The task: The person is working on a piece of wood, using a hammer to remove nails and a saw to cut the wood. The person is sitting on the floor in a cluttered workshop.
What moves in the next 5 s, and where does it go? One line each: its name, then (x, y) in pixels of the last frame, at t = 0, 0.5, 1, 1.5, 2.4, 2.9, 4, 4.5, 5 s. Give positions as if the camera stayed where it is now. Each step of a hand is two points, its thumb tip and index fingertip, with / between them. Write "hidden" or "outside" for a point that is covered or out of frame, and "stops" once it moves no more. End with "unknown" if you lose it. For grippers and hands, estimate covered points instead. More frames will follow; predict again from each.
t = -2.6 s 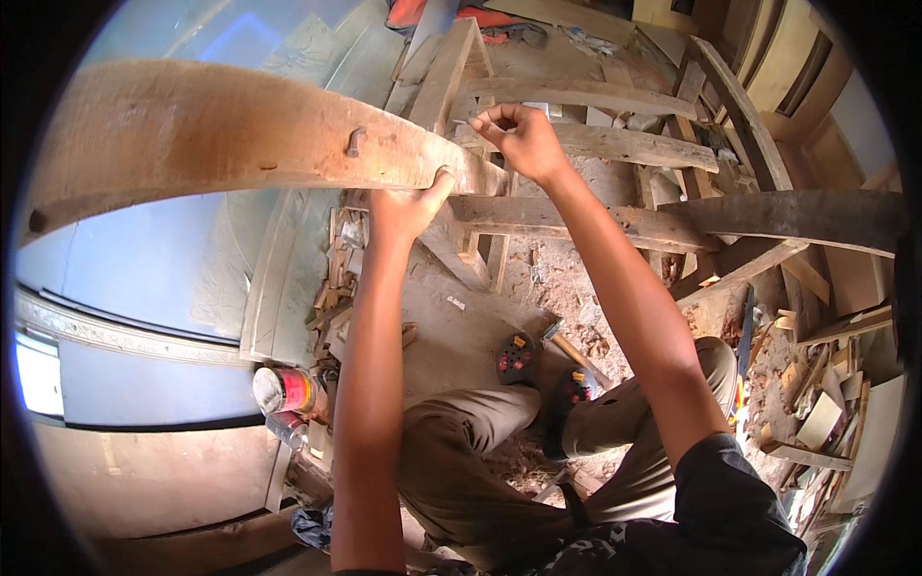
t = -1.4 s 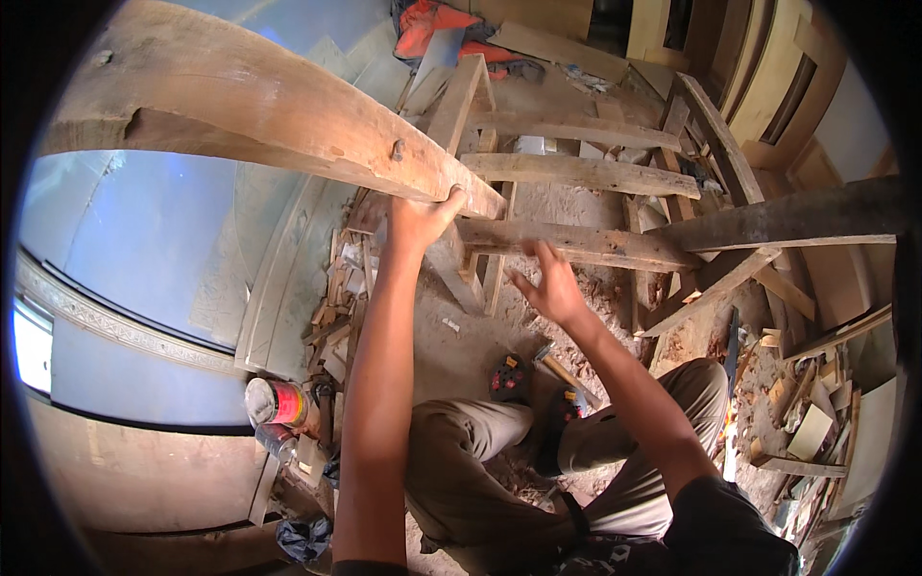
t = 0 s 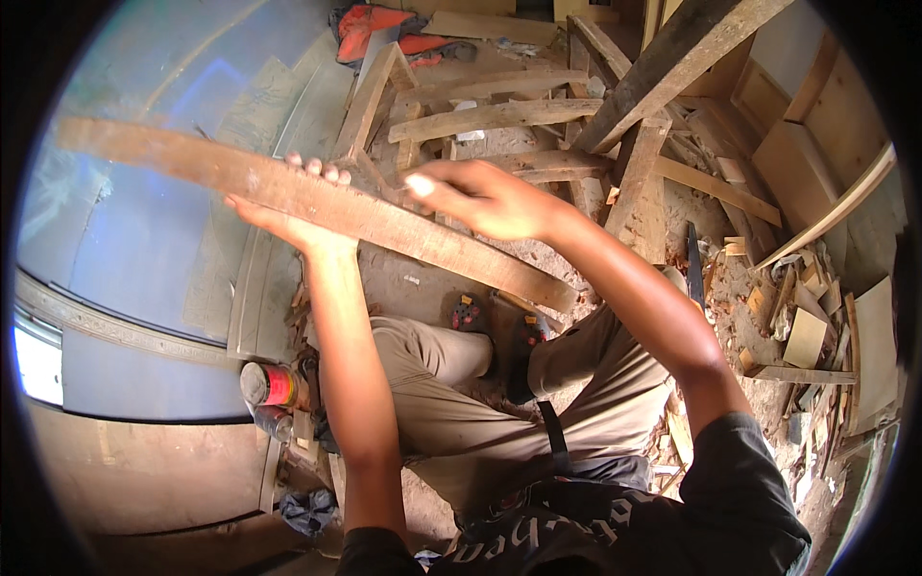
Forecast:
curved wooden plank: (329, 204) (318, 222) (327, 198) (329, 212) (338, 269) (361, 231) (367, 225) (384, 220) (473, 171)
left hand: (221, 202)/(292, 158) (237, 230)/(271, 195) (272, 206)/(294, 181) (256, 220)/(285, 187) (227, 265)/(258, 242) (241, 247)/(272, 215) (245, 248)/(272, 221) (264, 232)/(283, 206) (359, 210)/(407, 165)
right hand: (416, 202)/(415, 185) (518, 283)/(511, 250) (541, 274)/(526, 261) (526, 285)/(518, 271) (513, 274)/(499, 227) (597, 210)/(577, 189) (603, 221)/(588, 211) (631, 221)/(626, 203) (732, 168)/(715, 165)

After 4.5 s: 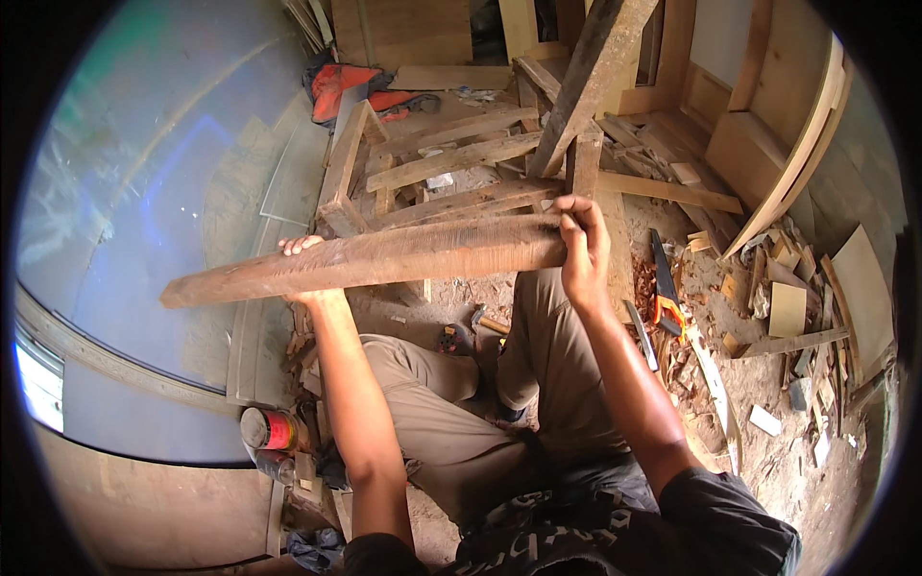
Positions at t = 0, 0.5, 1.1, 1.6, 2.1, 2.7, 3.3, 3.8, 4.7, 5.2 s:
curved wooden plank: (367, 259) (441, 208) (462, 305) (507, 343) (505, 352) (500, 328) (532, 315) (532, 315) (532, 320) (539, 335)
left hand: (265, 267)/(281, 243) (346, 245)/(384, 204) (424, 300)/(458, 293) (485, 325)/(490, 336) (478, 304)/(480, 313) (493, 309)/(490, 319) (548, 331)/(539, 333) (571, 278)/(565, 272) (560, 319)/(554, 291) (576, 324)/(564, 308)
right hand: (568, 216)/(562, 203) (655, 156)/(642, 159) (642, 270)/(634, 284) (622, 295)/(628, 306) (624, 309)/(633, 318) (641, 327)/(649, 331) (700, 359)/(706, 358) (677, 338)/(688, 330) (640, 334)/(656, 316) (661, 323)/(669, 320)

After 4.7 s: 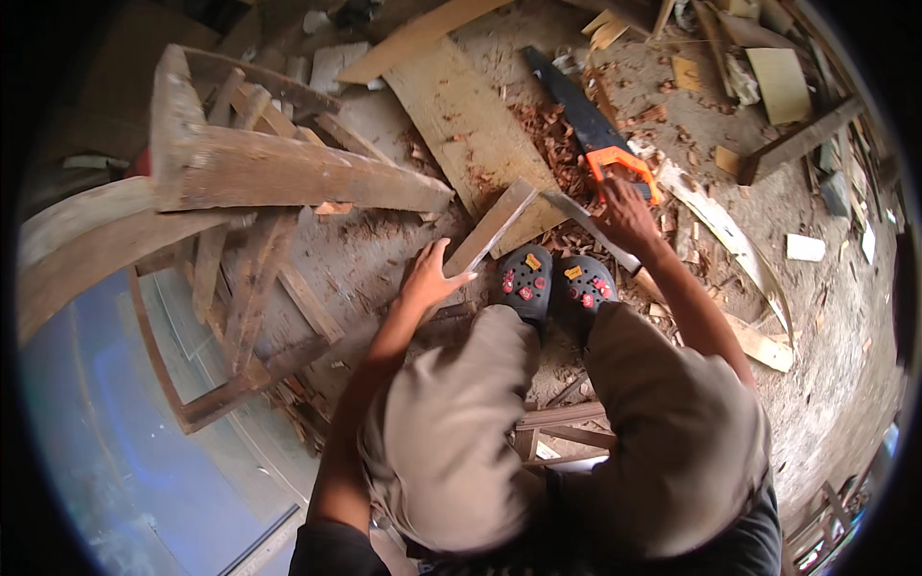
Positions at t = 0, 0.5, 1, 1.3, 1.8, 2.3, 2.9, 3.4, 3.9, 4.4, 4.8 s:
curved wooden plank: (449, 271) (469, 279) (483, 263) stops
hand saw with orange handle: (591, 127) (584, 126) (550, 216) (519, 201) (530, 221) (525, 224) (518, 215) stops
left hand: (471, 276)/(443, 239) (496, 260)/(471, 246) (518, 237)/(486, 221) (514, 225)/(494, 215) (515, 215)/(502, 210) (515, 214)/(502, 211) (517, 213)/(503, 209) (517, 215)/(502, 205) (523, 224)/(500, 205) stops
right hand: (593, 218)/(601, 179) (615, 186)/(623, 175) (613, 280)/(619, 272) (596, 285)/(604, 282) (595, 303)/(603, 295) (595, 313)/(601, 303) (586, 298)/(588, 291) (578, 284)/(585, 283) (585, 290)/(590, 287) (581, 290)/(588, 285) (590, 290)/(592, 287)

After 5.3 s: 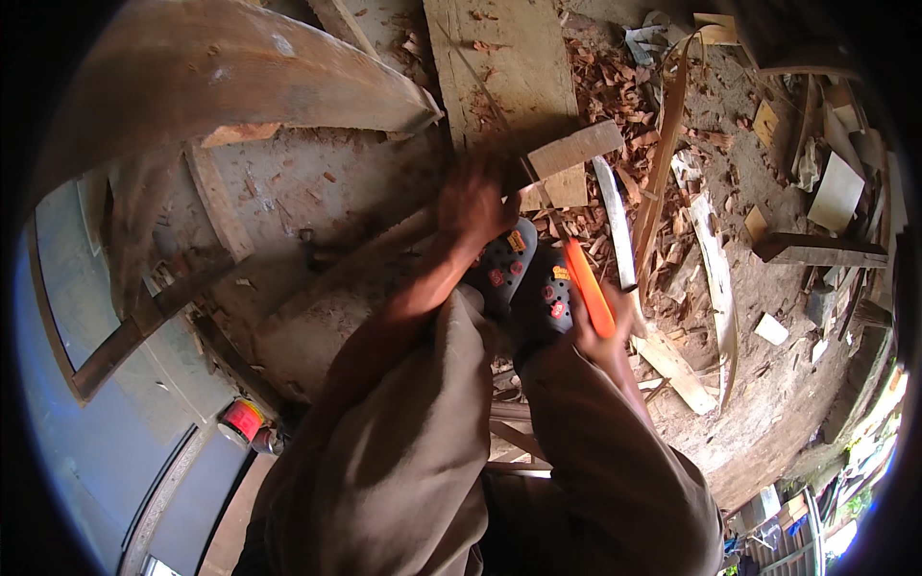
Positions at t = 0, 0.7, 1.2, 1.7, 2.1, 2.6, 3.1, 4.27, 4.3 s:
hand saw with orange handle: (542, 199) (556, 233) (555, 226) (557, 230) (525, 181) (544, 195) (524, 174) (551, 238) (554, 244)
right hand: (578, 305)/(580, 297) (584, 334)/(585, 327) (579, 329)/(582, 317) (580, 331)/(584, 319) (563, 298)/(571, 300) (574, 301)/(579, 298) (558, 280)/(563, 282) (577, 339)/(581, 329) (582, 344)/(585, 335)

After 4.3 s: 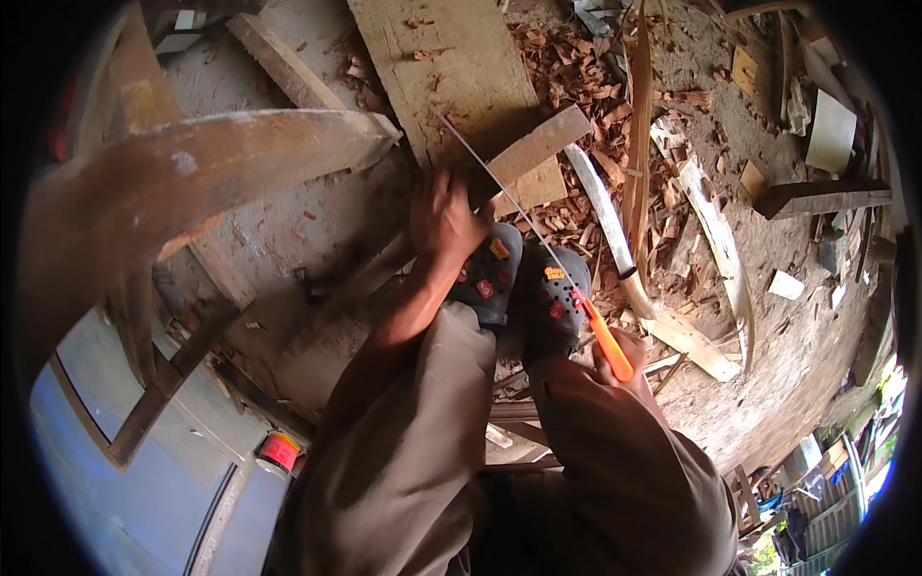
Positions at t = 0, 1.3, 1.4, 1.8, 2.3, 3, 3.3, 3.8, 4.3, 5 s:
curved wooden plank: (432, 220) (432, 215) (437, 215) (457, 199) (458, 197) (436, 215) (420, 225) (417, 222) (431, 218) (428, 209)
hand saw with orange handle: (540, 238) (529, 190) (538, 157) (610, 164) (602, 165) (645, 148) (640, 145) (634, 144) (652, 145) (652, 145)
left hand: (486, 197)/(466, 167) (490, 189)/(462, 160) (487, 192)/(463, 165) (517, 179)/(486, 144) (527, 166)/(508, 128) (467, 214)/(435, 182) (437, 234)/(404, 211) (434, 230)/(402, 210) (432, 243)/(398, 215) (324, 277)/(364, 276)
right hand: (584, 336)/(587, 326) (581, 289)/(580, 286) (583, 275)/(580, 269) (619, 287)/(620, 270) (604, 279)/(609, 279) (626, 232)/(638, 231) (621, 241)/(638, 221) (620, 243)/(632, 222) (624, 276)/(653, 254) (618, 289)/(643, 272)

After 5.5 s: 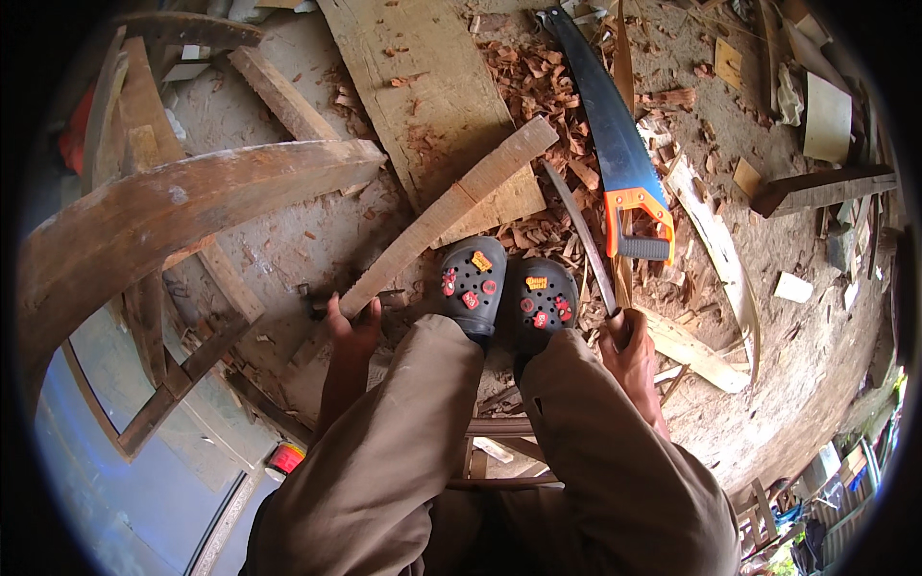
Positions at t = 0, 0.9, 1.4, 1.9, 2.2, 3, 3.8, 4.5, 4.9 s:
machete: (586, 242) (574, 108) (587, 110) (653, 101) (533, 132) (537, 132) (497, 156) (645, 100) (656, 98)
left hand: (352, 298)/(348, 288) (442, 248)/(406, 220) (438, 242)/(411, 223) (437, 242)/(412, 224) (436, 242)/(411, 225) (437, 245)/(413, 225) (435, 246)/(411, 228) stops
right hand: (607, 329)/(623, 315) (569, 186)/(570, 191) (575, 194)/(575, 193) (594, 180)/(586, 182) (556, 207)/(558, 199) (559, 204)/(566, 205) (533, 228)/(545, 225) (593, 186)/(589, 191) (593, 183)/(589, 184)

